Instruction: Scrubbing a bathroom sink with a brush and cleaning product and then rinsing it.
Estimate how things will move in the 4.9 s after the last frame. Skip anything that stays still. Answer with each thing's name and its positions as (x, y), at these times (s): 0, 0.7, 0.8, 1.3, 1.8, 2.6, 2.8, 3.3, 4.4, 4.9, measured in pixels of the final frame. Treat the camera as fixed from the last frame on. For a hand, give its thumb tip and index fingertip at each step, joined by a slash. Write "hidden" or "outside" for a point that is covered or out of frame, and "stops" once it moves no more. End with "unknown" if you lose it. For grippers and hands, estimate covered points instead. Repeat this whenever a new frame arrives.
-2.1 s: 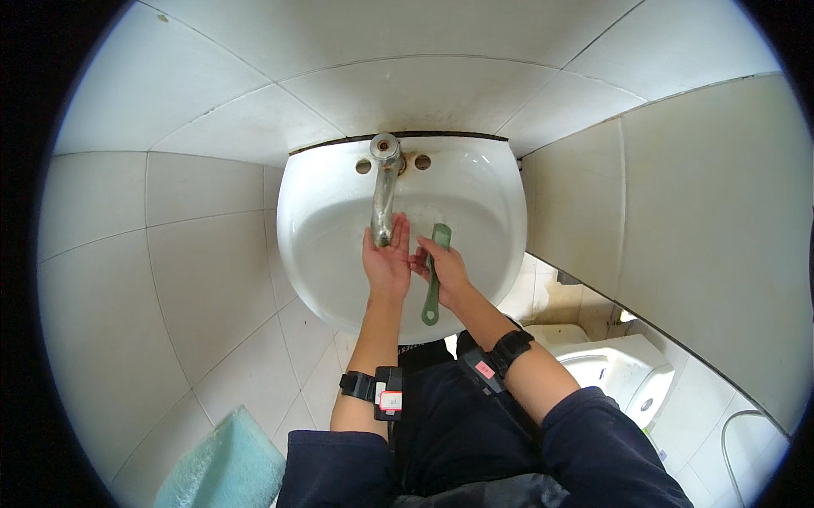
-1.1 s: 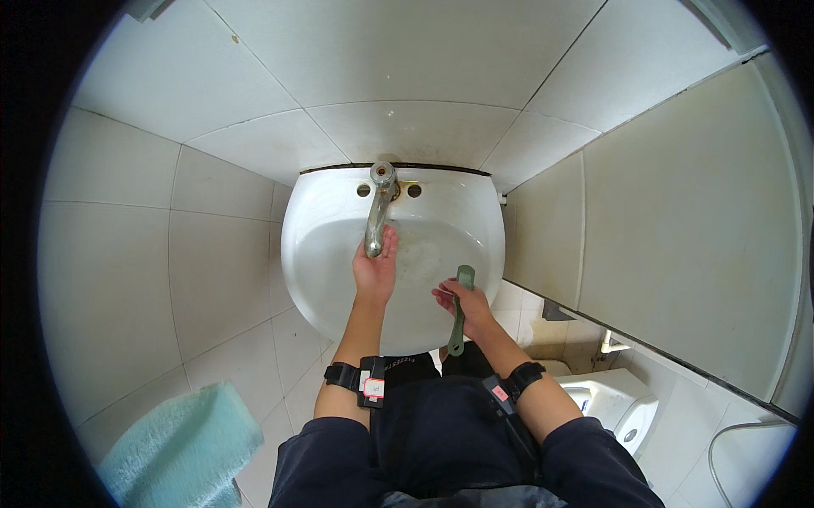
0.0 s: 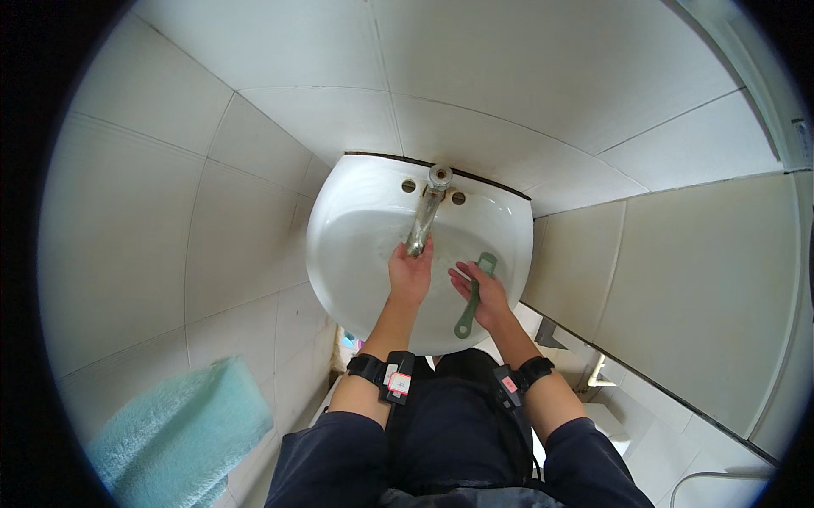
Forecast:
green scrub brush: (474, 296) (472, 295) (470, 298) (474, 309) (472, 302) (481, 313) (485, 316) (494, 313) (501, 323) (498, 325)
left hand: (405, 240)/(418, 228) (378, 221)/(406, 211) (383, 245)/(406, 233) (406, 238)/(423, 226) (394, 195)/(425, 194) (401, 238)/(422, 227) (441, 227)/(463, 218) (373, 240)/(392, 232) (441, 236)/(453, 235) (416, 239)/(430, 238)
right hand: (473, 259)/(468, 259) (469, 263)/(466, 264) (468, 267)/(465, 267) (474, 279)/(469, 281) (474, 273)/(468, 274) (486, 285)/(481, 284) (491, 287)/(486, 287) (498, 283)/(494, 282) (509, 295)/(503, 294) (505, 297)/(500, 296)

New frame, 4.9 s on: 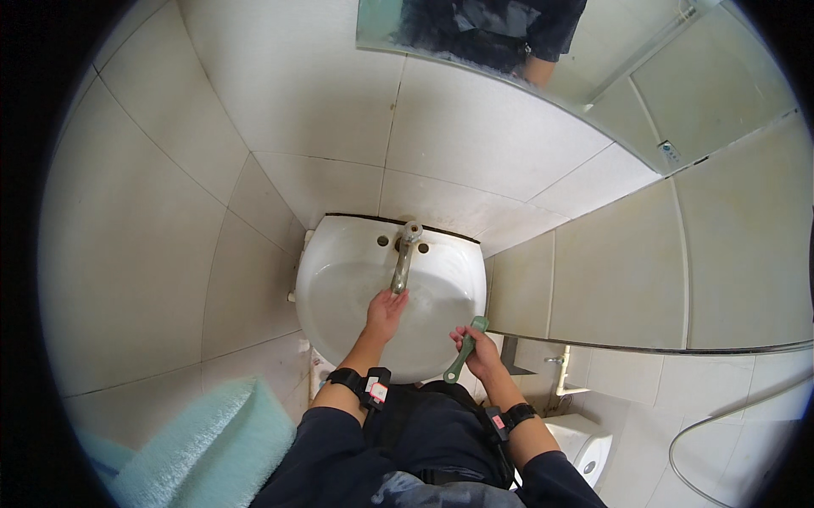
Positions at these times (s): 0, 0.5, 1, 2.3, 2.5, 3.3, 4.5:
green scrub brush: (466, 349) (470, 357) (477, 373) (423, 344) (407, 326) hidden (390, 311)
left hand: (383, 288)/(395, 286) (365, 260)/(373, 260) (382, 304)/(379, 298) (391, 290)/(398, 293) (373, 294)/(382, 292) (380, 292)/(386, 287) (381, 286)/(376, 279)
right hand: (467, 325)/(463, 325) (472, 334)/(468, 333) (480, 349)/(476, 349) (423, 311)/(416, 317) (380, 296)/(390, 294) (389, 293)/(392, 292) (383, 297)/(386, 309)

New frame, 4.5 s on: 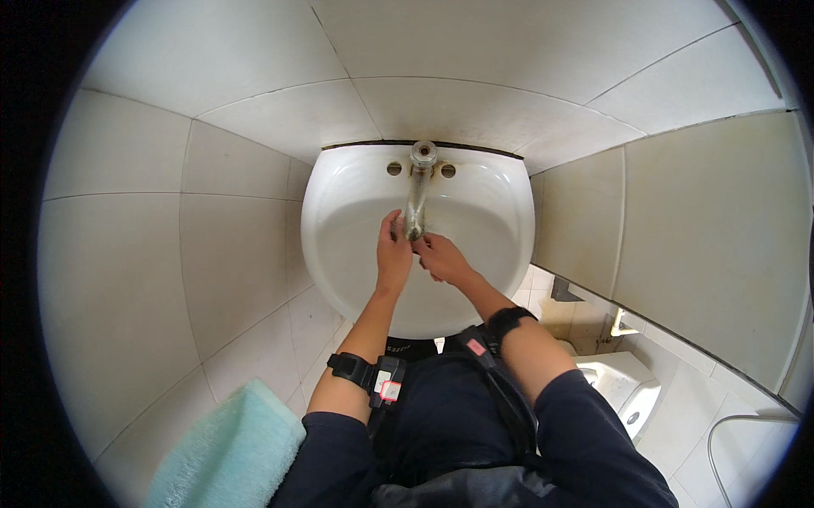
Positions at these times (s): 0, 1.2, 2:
green scrub brush: (420, 250) (397, 242) (465, 273)
left hand: (405, 222)/(400, 213) (427, 161)/(397, 144) (435, 159)/(404, 157)
right hand: (409, 235)/(416, 247) (395, 239)/(400, 240) (452, 265)/(457, 266)

